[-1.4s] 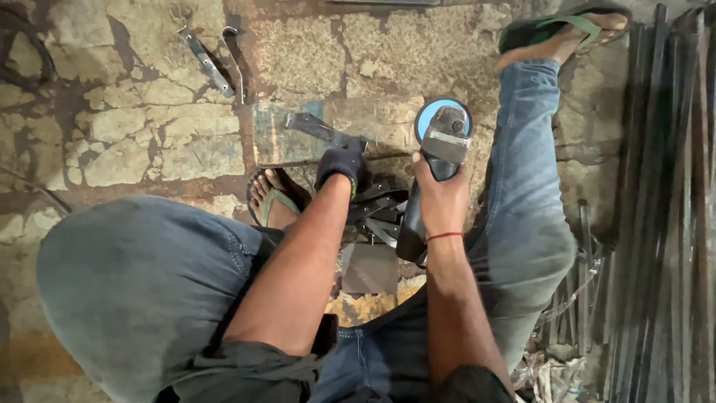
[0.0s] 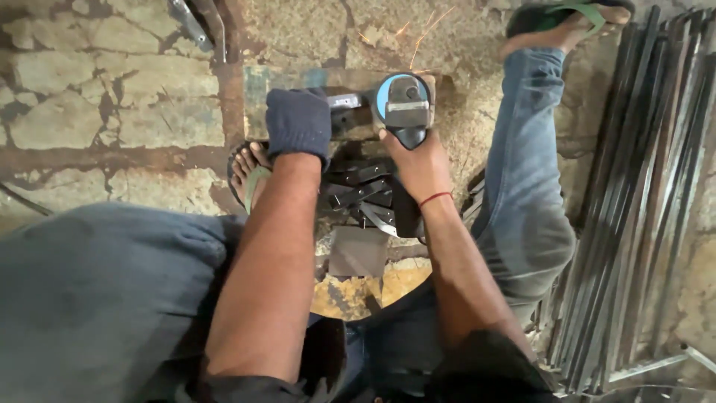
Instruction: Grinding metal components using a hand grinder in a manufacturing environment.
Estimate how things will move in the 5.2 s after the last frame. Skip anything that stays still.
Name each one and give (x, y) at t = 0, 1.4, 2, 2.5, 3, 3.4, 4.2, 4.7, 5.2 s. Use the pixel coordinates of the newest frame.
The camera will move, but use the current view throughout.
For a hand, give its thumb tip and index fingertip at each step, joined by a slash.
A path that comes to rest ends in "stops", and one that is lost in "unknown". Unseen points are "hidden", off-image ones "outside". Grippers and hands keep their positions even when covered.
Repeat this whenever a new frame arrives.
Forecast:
angle grinder with blue disc: (408, 137) (396, 127) (403, 146) (400, 145) (401, 147) (389, 133) (430, 149) (447, 148) (441, 150)
bent metal bracket: (333, 103) (331, 105) (331, 104) (331, 106) (333, 108) (331, 105) (338, 108) (315, 76) (325, 113)
left hand: (310, 89)/(304, 104) (309, 106)/(306, 106) (308, 103)/(304, 104) (309, 106)/(306, 106) (310, 105)/(307, 107) (310, 106)/(309, 112) (312, 98)/(307, 89) (331, 79)/(326, 85) (325, 104)/(313, 120)
right hand: (386, 135)/(417, 138) (371, 131)/(405, 131) (384, 138)/(405, 139) (380, 137)/(400, 128) (383, 138)/(405, 141) (368, 131)/(402, 125) (412, 134)/(424, 136) (435, 132)/(447, 132) (427, 137)/(436, 140)

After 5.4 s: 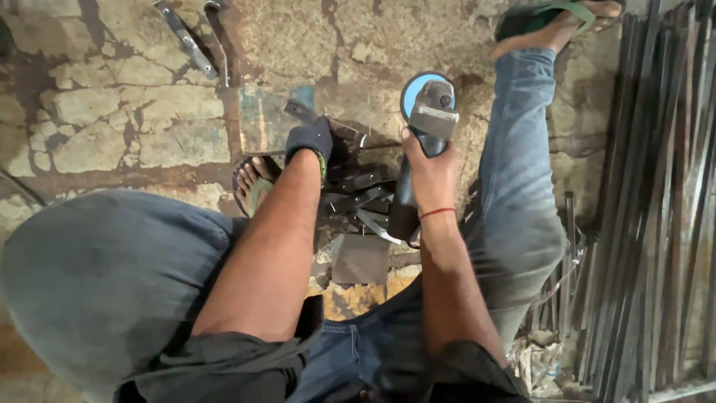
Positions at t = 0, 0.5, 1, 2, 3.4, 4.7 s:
angle grinder with blue disc: (424, 146) (421, 149) (412, 146) (413, 147) (417, 147) (392, 147)
bent metal bracket: (326, 122) (327, 120) (328, 120) (319, 103) (332, 102) (336, 107)
left hand: (323, 119)/(317, 132) (324, 122)/(320, 131) (283, 110)/(284, 115) (292, 123)/(294, 129) (316, 98)/(309, 104) (325, 100)/(315, 104)
right hand: (405, 133)/(423, 136) (405, 136)/(423, 136) (392, 139)/(416, 141) (391, 138)/(414, 143) (396, 138)/(418, 142) (371, 141)/(390, 134)

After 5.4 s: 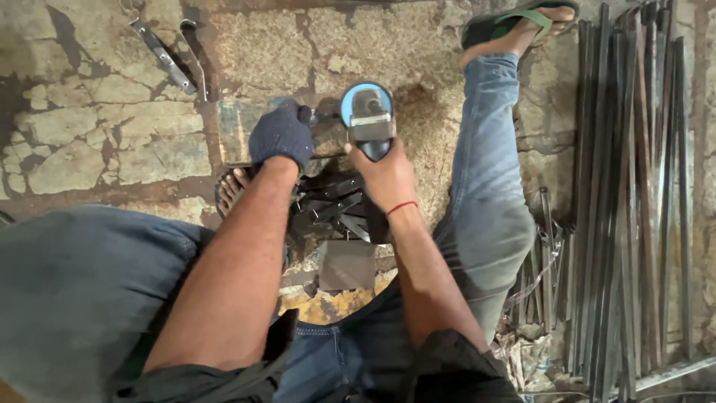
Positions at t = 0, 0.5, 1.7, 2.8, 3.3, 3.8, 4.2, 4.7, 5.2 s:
angle grinder with blue disc: (373, 148) (400, 151) (408, 160) (386, 168) (407, 162) (431, 173) (428, 181) stops
bent metal bracket: (319, 115) (300, 118) (332, 103) (328, 105) (302, 80) (298, 64) (301, 77) (303, 72) (317, 80)
left hand: (308, 109)/(298, 115) (281, 110)/(271, 113) (332, 100)/(335, 103) (322, 105)/(323, 106) (297, 70)/(310, 63) (280, 43)/(311, 44) (274, 43)/(316, 45) (269, 40)/(317, 34) (300, 52)/(328, 71)
right hand: (351, 147)/(385, 145) (383, 139)/(400, 147) (392, 149)/(397, 149) (381, 152)/(377, 162) (405, 146)/(400, 151) (448, 164)/(417, 161) (453, 175)/(417, 162) (446, 182)/(413, 164) (447, 178)/(416, 160)

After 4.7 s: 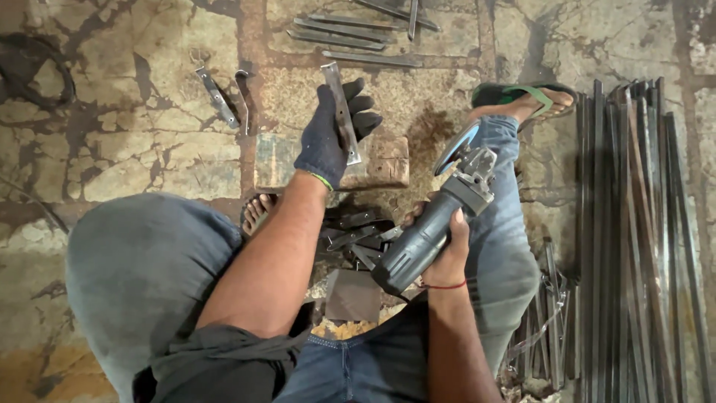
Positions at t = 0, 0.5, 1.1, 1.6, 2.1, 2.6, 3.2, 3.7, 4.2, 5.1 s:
angle grinder with blue disc: (441, 215) (442, 212) (444, 212) (440, 205) (441, 198) (454, 196) (449, 198) (456, 199) (450, 201) (427, 206)
bent metal bracket: (341, 114) (351, 122) (345, 130) (275, 127) (242, 88) (272, 101) stops
bent metal bracket: hidden hidden hidden hidden hidden hidden hidden (369, 211) (360, 152) (355, 158)
left hand: (319, 87)/(358, 85) (341, 98)/(363, 114) (341, 101)/(352, 138) (279, 110)/(293, 120) (223, 90)/(227, 100) (336, 169)/(335, 169) (344, 222)/(339, 226) (370, 225)/(360, 208) (355, 165)/(351, 155) (338, 155)/(337, 158)
right hand: (461, 213)/(432, 197) (462, 210)/(434, 194) (459, 209)/(433, 193) (460, 205)/(434, 192) (461, 202)/(435, 188) (466, 199)/(442, 189) (464, 200)/(440, 188) (469, 198)/(447, 189) (462, 201)/(443, 193) (424, 193)/(423, 194)

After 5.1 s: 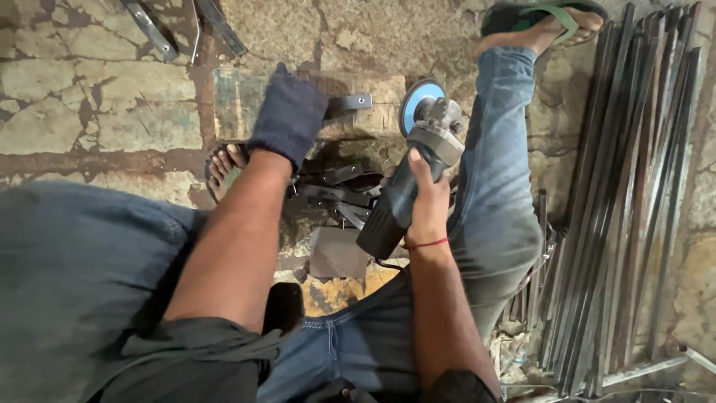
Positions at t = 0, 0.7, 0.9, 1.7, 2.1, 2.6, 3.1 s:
angle grinder with blue disc: (416, 168) (397, 145) (397, 137) (393, 134) (392, 137) (402, 136) (361, 138)
left hand: (310, 100)/(309, 104) (305, 107)/(318, 97) (307, 105)/(319, 94) (310, 107)/(320, 95) (311, 107)/(322, 94) (296, 103)/(306, 80) (294, 102)/(296, 95)
right hand: (415, 154)/(413, 153) (376, 137)/(398, 136) (374, 133)/(392, 133) (371, 132)/(400, 130) (371, 137)/(403, 132) (376, 134)/(407, 135) (336, 145)/(375, 138)

